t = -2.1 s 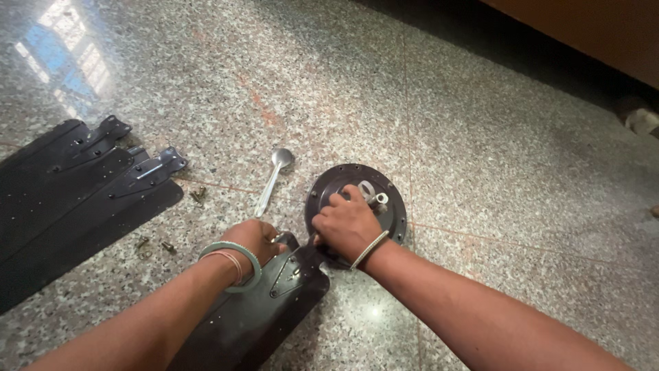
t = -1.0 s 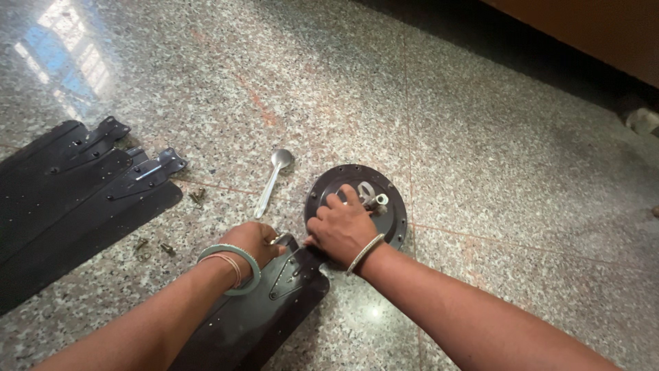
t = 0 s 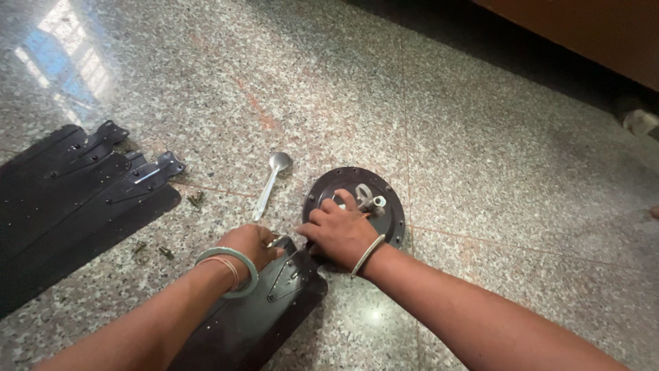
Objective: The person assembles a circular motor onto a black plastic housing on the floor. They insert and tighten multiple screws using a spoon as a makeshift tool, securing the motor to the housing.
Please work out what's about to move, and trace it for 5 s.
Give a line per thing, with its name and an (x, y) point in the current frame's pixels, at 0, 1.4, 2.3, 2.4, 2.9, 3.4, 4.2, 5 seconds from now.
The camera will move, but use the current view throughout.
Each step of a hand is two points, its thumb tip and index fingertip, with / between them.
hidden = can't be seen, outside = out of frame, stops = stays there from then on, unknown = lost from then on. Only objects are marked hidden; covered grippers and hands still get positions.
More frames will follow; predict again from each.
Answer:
black fan blade: (255, 316) (267, 303) (271, 298) (271, 299) (271, 300) (274, 299) (282, 305) (283, 308)
left hand: (281, 254)/(270, 249) (269, 230)/(267, 234) (277, 236)/(276, 232) (279, 240)/(282, 233) (286, 239)/(287, 229) (288, 241)/(284, 232) (306, 247)/(299, 244) (306, 251)/(307, 246)
right hand: (313, 249)/(299, 232) (324, 260)/(311, 234) (347, 219)/(352, 202) (348, 218)/(356, 207) (351, 225)/(361, 209) stops

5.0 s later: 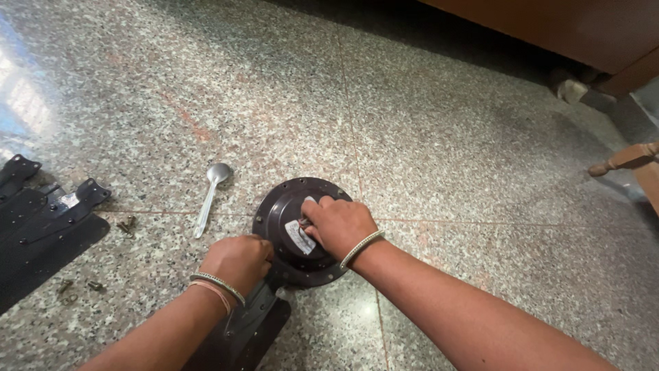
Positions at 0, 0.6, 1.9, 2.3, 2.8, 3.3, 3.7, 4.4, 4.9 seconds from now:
black fan blade: (247, 330) (244, 332) (239, 339) stops
left hand: (265, 266)/(265, 260) (266, 267)/(258, 257) (263, 294)/(241, 254) (257, 295)/(256, 266) stops
right hand: (307, 231)/(312, 213) (305, 233)/(294, 212) (290, 257)/(286, 261) (284, 252)/(280, 259) (280, 253)/(282, 259) (278, 255)/(282, 260) (275, 256)/(279, 259) (275, 255)/(273, 256) (277, 258)/(274, 262)

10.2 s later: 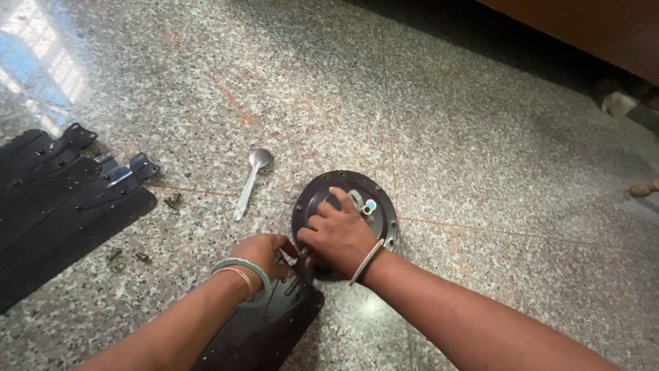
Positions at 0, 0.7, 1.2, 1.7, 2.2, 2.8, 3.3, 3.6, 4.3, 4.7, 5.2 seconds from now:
right hand: (310, 251)/(310, 241) (311, 248)/(309, 252) (316, 248)/(311, 255) (306, 263)/(300, 262) (310, 254)/(305, 257) (312, 252)/(312, 254) (312, 249)/(314, 245) (315, 240)/(312, 242) (306, 244)/(304, 247) (304, 241)/(301, 245) (323, 252)/(312, 250)

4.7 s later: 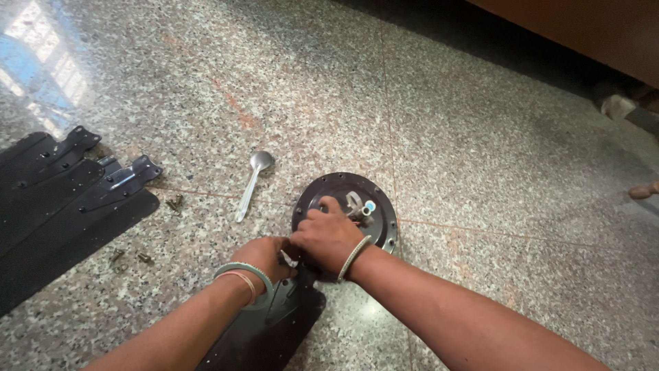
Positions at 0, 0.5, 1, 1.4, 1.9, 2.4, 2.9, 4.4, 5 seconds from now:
small metal screw: hidden (305, 262) (305, 259) (306, 257) hidden hidden hidden (304, 246) (300, 237)
left hand: (291, 275)/(293, 257) (292, 274)/(291, 255) (291, 274)/(291, 258) (292, 275)/(292, 259) (292, 275)/(293, 259) (291, 275)/(292, 259) (291, 276)/(292, 259) (299, 249)/(296, 240) (299, 240)/(298, 237)
right hand: (305, 243)/(302, 247) (324, 254)/(314, 252) (313, 266)/(311, 256) (316, 250)/(315, 250) (314, 247)/(315, 247) (308, 257)/(313, 246) (316, 244)/(312, 248) (310, 248)/(312, 239) (304, 244)/(308, 236)

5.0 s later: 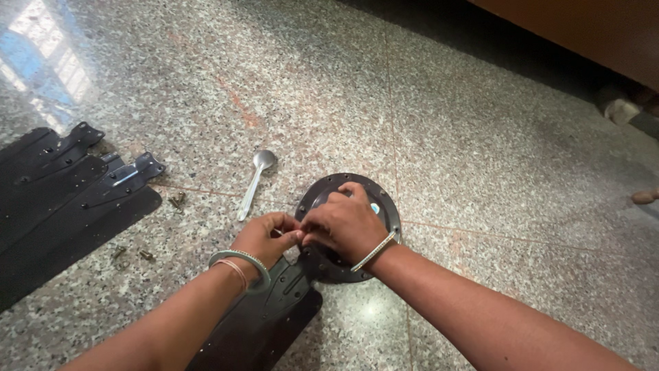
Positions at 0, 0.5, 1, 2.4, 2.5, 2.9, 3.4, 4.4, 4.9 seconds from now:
small metal screw: (302, 234) (306, 232) (309, 229) (311, 231) (311, 231) (311, 229) (312, 228) (329, 219) (331, 223)
left hand: (301, 237)/(299, 234) (302, 233)/(305, 236) (304, 230)/(306, 237) (292, 267)/(290, 248) (291, 264)/(293, 243) (288, 258)/(296, 246) (289, 256)/(296, 222) stops
right hand: (306, 240)/(310, 233) (310, 242)/(313, 229) (313, 233)/(313, 226) (318, 235)/(319, 226) (320, 235)/(319, 227) (317, 233)/(316, 223) (316, 233)/(319, 223) (331, 223)/(337, 215) (332, 226)/(341, 219)

